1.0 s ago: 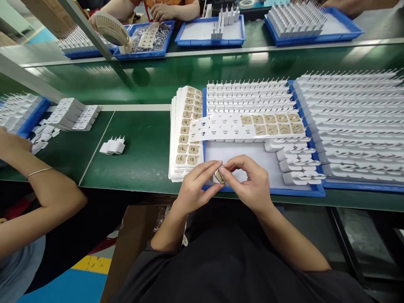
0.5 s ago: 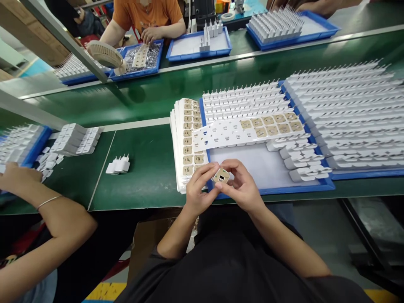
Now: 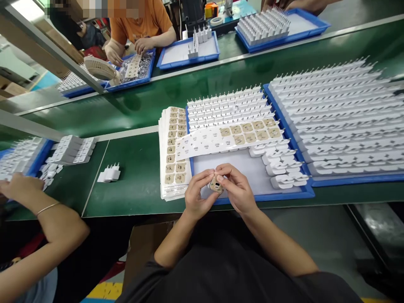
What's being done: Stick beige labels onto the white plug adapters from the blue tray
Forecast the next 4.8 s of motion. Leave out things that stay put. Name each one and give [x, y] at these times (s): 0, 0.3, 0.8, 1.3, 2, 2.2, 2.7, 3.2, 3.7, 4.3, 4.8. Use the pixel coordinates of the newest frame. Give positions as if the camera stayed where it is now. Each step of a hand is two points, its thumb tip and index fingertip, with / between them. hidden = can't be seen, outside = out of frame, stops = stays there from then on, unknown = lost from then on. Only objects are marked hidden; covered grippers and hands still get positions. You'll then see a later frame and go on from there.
white plug adapter: [216, 183] [241, 185] [256, 204] [227, 201] [201, 199] [193, 193] [123, 181] [113, 172] [108, 175] stops
beige label: [216, 184] [240, 188] [255, 206] [227, 204] [203, 200] [200, 198] hidden hidden hidden hidden hidden
left hand: [219, 188]/[214, 174] [240, 191]/[242, 176] [256, 208]/[257, 195] [230, 204]/[229, 195] [209, 201]/[201, 190] [198, 195]/[188, 183] [129, 180]/[120, 170] [121, 174]/[115, 166] [175, 137]/[175, 132] [214, 131]/[213, 129] [218, 131]/[218, 123]
right hand: [219, 176]/[217, 178] [243, 178]/[240, 177] [256, 197]/[256, 194] [228, 193]/[230, 192] [204, 188]/[202, 190] [203, 200]/[197, 205] [183, 235]/[180, 239] unknown

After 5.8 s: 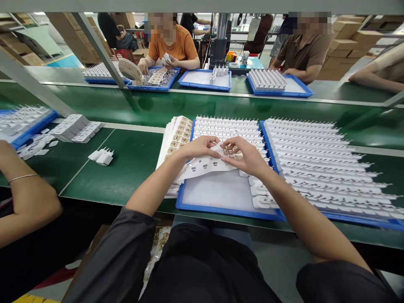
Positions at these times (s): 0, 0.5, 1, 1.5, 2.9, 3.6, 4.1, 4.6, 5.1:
white plug adapter: hidden hidden hidden hidden [264, 200] [249, 200] [221, 194] [212, 195] [212, 194]
partly used label sheet: [216, 161] [218, 155] [217, 155] [210, 141] [214, 142] stops
beige label: [226, 148] [230, 145] [233, 148] [237, 152] [286, 201] [267, 209] [228, 208] [218, 195] [216, 194]
left hand: [221, 159]/[221, 150] [216, 152]/[218, 145] [214, 152]/[220, 146] [223, 146]/[224, 145] [259, 210]/[268, 196] [252, 209]/[250, 196] [222, 204]/[225, 186] [214, 203]/[215, 185] [215, 203]/[215, 184]
right hand: [222, 157]/[224, 146] [229, 146]/[233, 148] [235, 140]/[236, 143] [240, 148]/[239, 151] [299, 207]/[299, 207] [280, 210]/[279, 209] [235, 200]/[233, 200] [223, 189]/[224, 189] [222, 188]/[222, 187]

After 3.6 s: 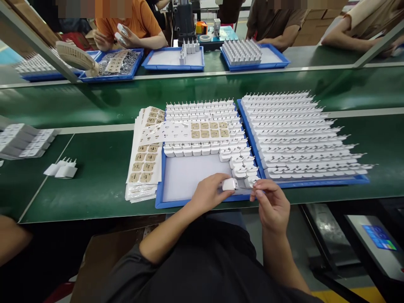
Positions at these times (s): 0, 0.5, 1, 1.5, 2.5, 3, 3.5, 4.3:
white plug adapter: [230, 184] [196, 186] [184, 190] [183, 189] [181, 189] [179, 187] [181, 186] [177, 188]
beige label: [245, 191] [202, 201] [189, 189] [187, 188] [186, 189] [183, 187] [184, 190] [181, 190]
left hand: [233, 192]/[230, 180] [196, 197]/[201, 177] [189, 198]/[186, 179] [190, 197]/[186, 178] [190, 196]/[185, 179] [187, 194]/[181, 178] [189, 191]/[182, 182] [188, 193]/[177, 183]
right hand: [256, 190]/[255, 189] [208, 191]/[207, 191] [194, 182]/[195, 181] [193, 181]/[193, 180] [190, 182]/[192, 181] [188, 182]/[188, 177] [183, 183]/[188, 180] [186, 185]/[184, 180]

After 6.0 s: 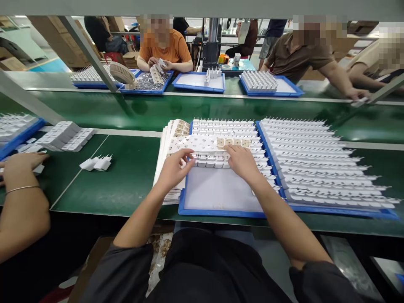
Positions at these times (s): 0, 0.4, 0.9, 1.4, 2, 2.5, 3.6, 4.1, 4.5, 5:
white plug adapter: hidden hidden hidden hidden [248, 168] [248, 168] [220, 197] [219, 195] [216, 198] [216, 199]
partly used label sheet: [211, 145] [203, 169] [204, 184] [202, 180] [199, 173] [196, 177] stops
beige label: hidden hidden hidden [212, 187] [246, 206] [255, 208] [226, 210] [224, 212] [224, 211] [225, 207]
left hand: [193, 159]/[193, 153] [210, 177]/[213, 175] [207, 181]/[207, 179] [208, 181]/[205, 174] [212, 177]/[207, 161] [247, 173]/[251, 167] [219, 208]/[217, 189] [219, 208]/[216, 189] [217, 208]/[217, 189] [217, 212]/[215, 192]
right hand: [232, 157]/[224, 148] [226, 180]/[220, 174] [213, 188]/[209, 183] [211, 186]/[208, 187] [253, 205]/[253, 205] [263, 208]/[263, 208] [232, 203]/[234, 203] [228, 206]/[230, 205] [229, 205]/[231, 204] [229, 201]/[231, 200]

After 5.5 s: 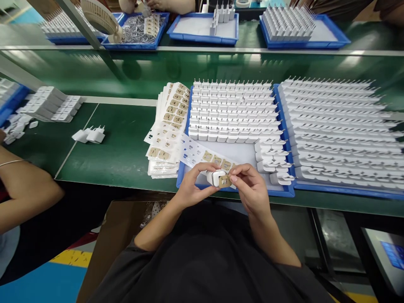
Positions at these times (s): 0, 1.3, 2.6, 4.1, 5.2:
beige label: [225, 181] [236, 185] [221, 179] [215, 178] [214, 178]
left hand: [219, 188]/[214, 172] [222, 192]/[225, 166] [222, 182]/[216, 172] [218, 179]/[213, 171] [218, 174]/[210, 177]
right hand: [231, 176]/[234, 175] [240, 178]/[243, 178] [227, 172]/[230, 172] [219, 171]/[224, 171] [217, 171]/[219, 169]

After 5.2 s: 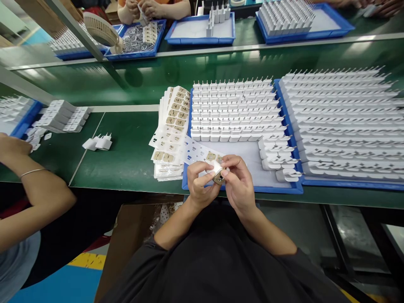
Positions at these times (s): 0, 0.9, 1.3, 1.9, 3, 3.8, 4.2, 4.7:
white plug adapter: [217, 173] [215, 177] [157, 169] [91, 141] [94, 144] stops
partly used label sheet: [196, 150] [196, 150] [196, 150] [196, 150] [203, 164] [202, 168] [202, 166] [197, 161]
beige label: [218, 178] [215, 178] [184, 219] hidden hidden hidden hidden hidden
beige label: hidden hidden hidden hidden hidden [211, 160] [213, 162] [261, 201]
left hand: [222, 174]/[214, 177] [220, 176]/[209, 173] [181, 167]/[163, 159] [121, 142]/[109, 143] [204, 154]/[207, 155] [208, 155]/[208, 149] [205, 151]/[208, 147] [264, 167]/[283, 160]
right hand: [221, 171]/[223, 169] [219, 168]/[219, 170] [188, 213]/[183, 215] [179, 220]/[172, 215] [217, 160]/[211, 151] [214, 160]/[207, 158] [219, 163]/[217, 164] [270, 197]/[270, 200]

